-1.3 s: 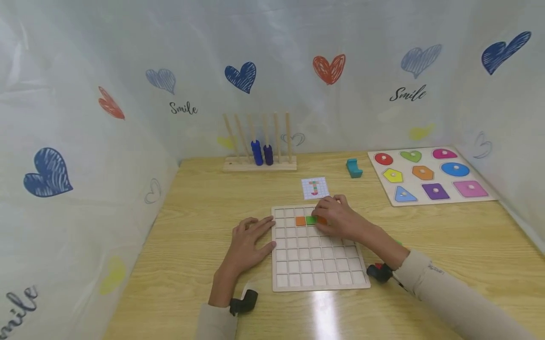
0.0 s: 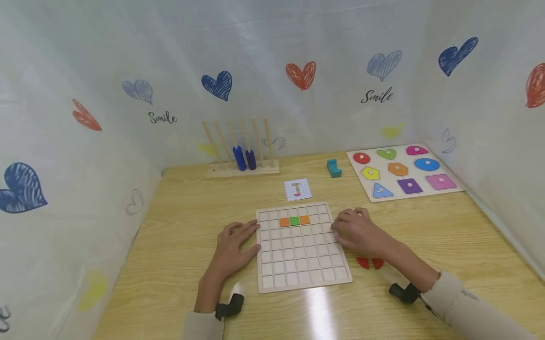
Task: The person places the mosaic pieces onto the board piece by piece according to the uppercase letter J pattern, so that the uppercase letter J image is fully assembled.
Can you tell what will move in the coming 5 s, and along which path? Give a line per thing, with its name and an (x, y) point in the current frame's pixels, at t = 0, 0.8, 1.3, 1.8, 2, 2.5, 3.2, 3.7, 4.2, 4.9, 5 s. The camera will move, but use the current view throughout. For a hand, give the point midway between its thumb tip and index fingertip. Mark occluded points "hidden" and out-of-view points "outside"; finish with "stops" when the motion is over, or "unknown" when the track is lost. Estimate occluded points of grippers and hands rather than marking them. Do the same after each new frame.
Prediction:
orange square mosaic tile: hidden (369, 246) (369, 246) (369, 246) (369, 246) (366, 242) (352, 238) (345, 235) (336, 234) (327, 232) (325, 232)
right hand: (333, 236) (352, 246) (361, 249) (365, 251) (366, 251) (362, 248) (348, 241) (340, 239) (331, 237) (320, 237) (319, 237)

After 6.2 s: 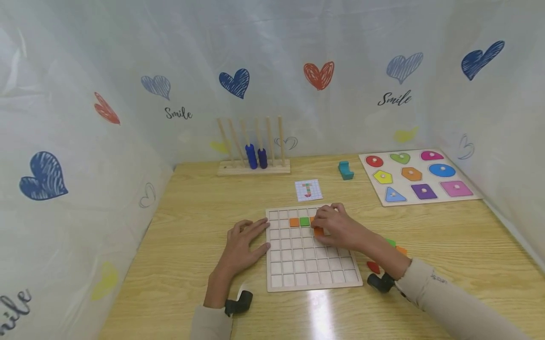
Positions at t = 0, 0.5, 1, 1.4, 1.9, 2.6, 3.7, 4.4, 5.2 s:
orange square mosaic tile: (318, 232) (316, 231) (310, 230) stops
right hand: (312, 235) (310, 234) (304, 234) (299, 233) (300, 234) (314, 236) (346, 242) (362, 248) (379, 249)

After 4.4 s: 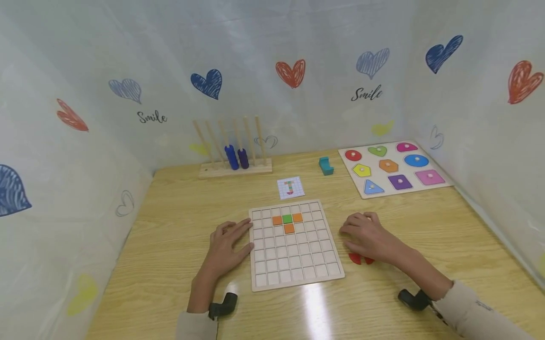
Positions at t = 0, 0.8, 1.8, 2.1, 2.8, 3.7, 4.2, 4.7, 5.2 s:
green square mosaic tile: (368, 236) (368, 236) (372, 234) (364, 235) (351, 235) (340, 235) (335, 235) (329, 236) (323, 235)
right hand: (342, 241) (358, 241) (368, 239) (360, 240) (348, 239) (337, 238) (331, 238) (326, 238) (320, 238)

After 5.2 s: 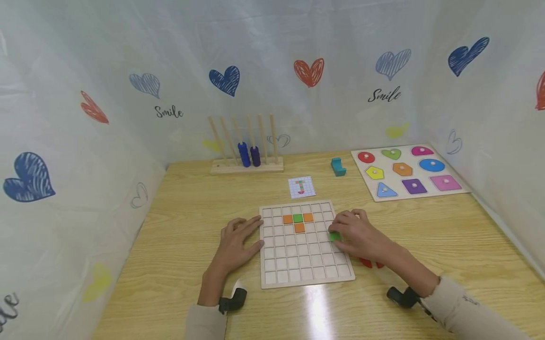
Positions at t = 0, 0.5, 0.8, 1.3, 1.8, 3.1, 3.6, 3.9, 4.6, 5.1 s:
green square mosaic tile: (335, 236) (329, 237) (327, 237) (321, 236) (315, 237) (301, 238) stops
right hand: (331, 239) (326, 240) (323, 240) (316, 240) (310, 240) (295, 241) (306, 240) (317, 242) (339, 244) (351, 247)

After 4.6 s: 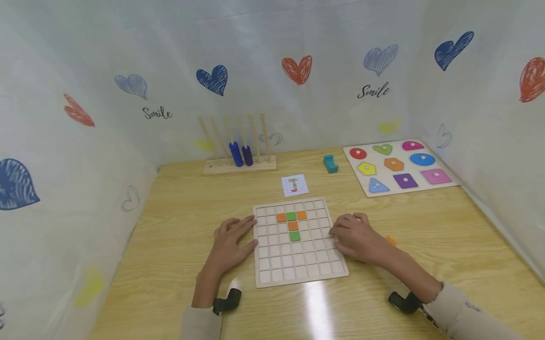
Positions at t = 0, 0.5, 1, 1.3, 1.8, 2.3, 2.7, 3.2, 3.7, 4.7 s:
orange square mosaic tile: (391, 241) (391, 241) (391, 241) (391, 241) (391, 241) (390, 241) (388, 241) (382, 241) (374, 239) (356, 240)
right hand: (332, 241) (344, 244) (357, 245) (363, 246) (376, 245) (385, 245) (388, 247) (382, 245) (373, 244) (354, 244)

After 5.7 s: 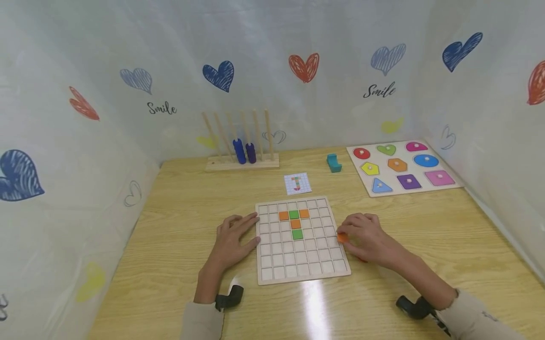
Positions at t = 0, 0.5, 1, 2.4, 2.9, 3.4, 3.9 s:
orange square mosaic tile: (342, 238) (337, 238) (330, 239) (315, 243) (308, 244) (303, 245) (299, 245)
right hand: (340, 241) (334, 241) (328, 243) (311, 247) (305, 247) (299, 248) (297, 248)

